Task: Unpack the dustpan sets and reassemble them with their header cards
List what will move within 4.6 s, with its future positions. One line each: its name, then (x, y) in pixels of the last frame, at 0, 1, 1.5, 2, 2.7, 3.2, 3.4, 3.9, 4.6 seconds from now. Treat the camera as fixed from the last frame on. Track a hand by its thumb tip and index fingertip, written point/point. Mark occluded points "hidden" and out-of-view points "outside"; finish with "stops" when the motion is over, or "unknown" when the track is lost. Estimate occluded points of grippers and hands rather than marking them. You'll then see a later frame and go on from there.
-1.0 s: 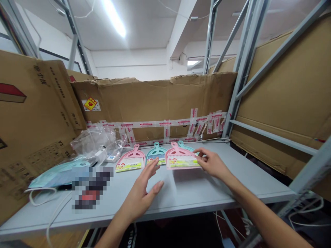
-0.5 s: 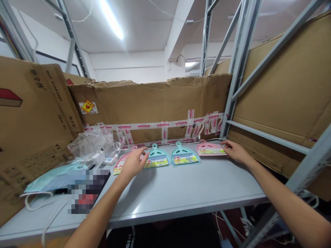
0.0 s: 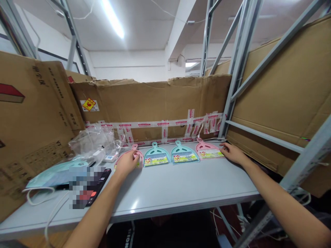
left hand: (137, 156)/(139, 155) (144, 161)/(146, 156) (146, 161)/(148, 154) (152, 160)/(154, 155) (149, 156)/(150, 152) (149, 156)/(150, 153) stops
right hand: (221, 149)/(218, 146) (196, 154)/(192, 149) (196, 155)/(189, 148) unknown

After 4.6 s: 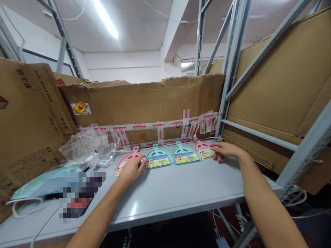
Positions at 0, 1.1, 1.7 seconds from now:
left hand: (145, 160)/(147, 158) (152, 169)/(152, 161) (154, 167)/(154, 157)
right hand: (207, 148)/(207, 147) (183, 154)/(180, 151) (168, 166)/(158, 162)

